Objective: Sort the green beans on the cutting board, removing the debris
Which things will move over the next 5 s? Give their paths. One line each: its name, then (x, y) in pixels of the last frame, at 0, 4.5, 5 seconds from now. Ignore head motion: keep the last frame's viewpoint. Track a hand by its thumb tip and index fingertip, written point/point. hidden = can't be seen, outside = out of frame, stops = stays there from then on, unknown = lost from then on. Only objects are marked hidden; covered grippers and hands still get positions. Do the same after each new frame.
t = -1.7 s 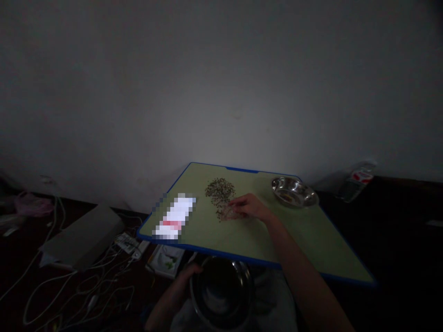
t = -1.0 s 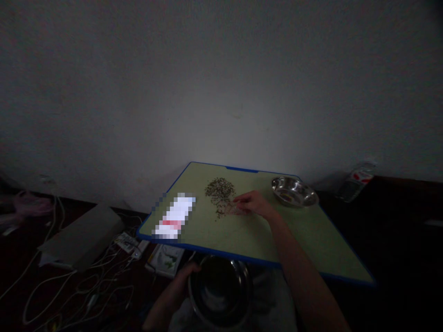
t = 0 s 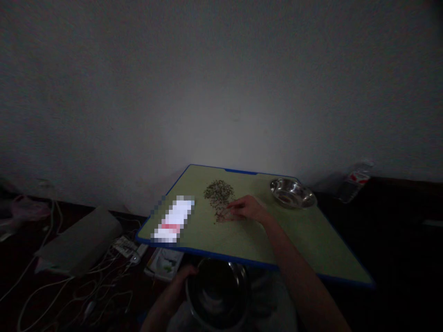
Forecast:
translucent pink plastic scraper: (226, 213) (240, 222) (254, 207)
right hand: (233, 212)/(227, 208) (247, 233)/(237, 215) (263, 214)/(256, 206)

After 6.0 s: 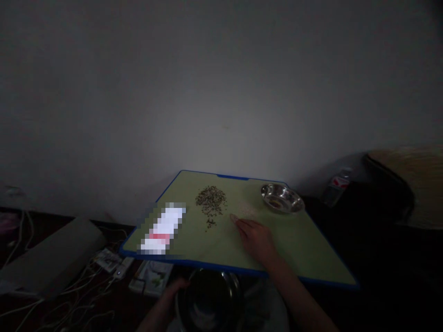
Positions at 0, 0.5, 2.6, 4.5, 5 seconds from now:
translucent pink plastic scraper: (235, 219) (240, 212) (212, 214) (210, 216) (215, 211)
right hand: (242, 230)/(233, 220) (248, 217)/(243, 214) (214, 211)/(209, 208) (214, 213)/(210, 213) (221, 205)/(216, 208)

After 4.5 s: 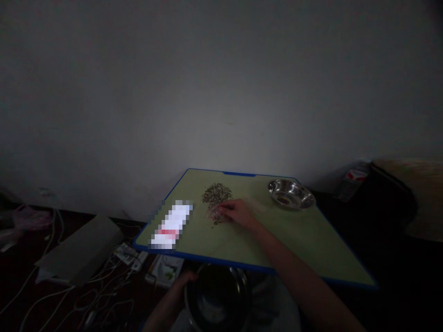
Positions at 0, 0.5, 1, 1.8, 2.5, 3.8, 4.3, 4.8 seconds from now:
translucent pink plastic scraper: (217, 212) (222, 208) (229, 205) (227, 210) (232, 206) (221, 228) (216, 246) (207, 253)
deep steel bowl with green beans: (217, 298) (216, 297) (216, 298) (217, 298) (216, 284) (211, 297) (210, 299) (209, 295)
left hand: (203, 250)/(207, 250) (198, 276)/(200, 281) (198, 268)/(203, 272) (198, 269)/(204, 273) (200, 246)/(203, 244) (191, 269)/(196, 273) (191, 268)/(193, 271) (188, 277)/(189, 271)
right hand: (220, 209)/(217, 209) (227, 201)/(223, 205) (233, 200)/(229, 204) (233, 204)/(230, 209) (237, 203)/(233, 206) (229, 232)/(224, 229) (228, 249)/(221, 245) (222, 257)/(214, 253)

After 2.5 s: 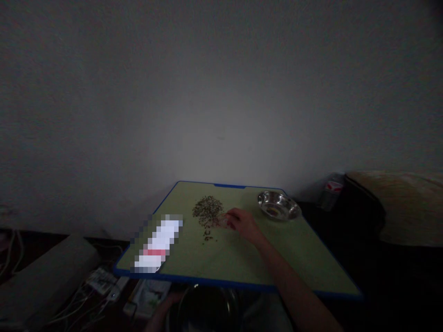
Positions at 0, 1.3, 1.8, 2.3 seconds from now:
translucent pink plastic scraper: (223, 220) (212, 245) (207, 265) (198, 275)
deep steel bowl with green beans: (207, 311) (201, 327) (200, 330) (199, 326)
left hand: (189, 266)/(193, 264) (180, 295)/(185, 300) (179, 294)/(182, 298) (175, 305)/(177, 297)
right hand: (228, 217)/(225, 220) (220, 249)/(216, 246) (219, 268)/(212, 264) (214, 278)/(205, 273)

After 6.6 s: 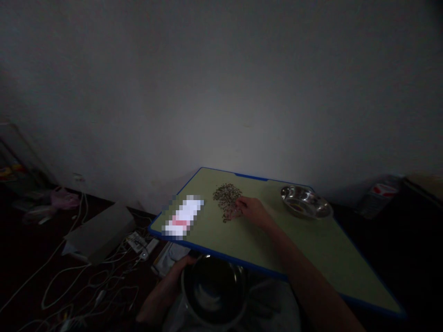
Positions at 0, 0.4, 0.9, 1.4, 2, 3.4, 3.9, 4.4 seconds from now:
right hand: (238, 203)/(237, 209) (237, 204)/(235, 209) (238, 204)/(236, 210) (235, 205)/(235, 211) (239, 212)/(240, 217) stops

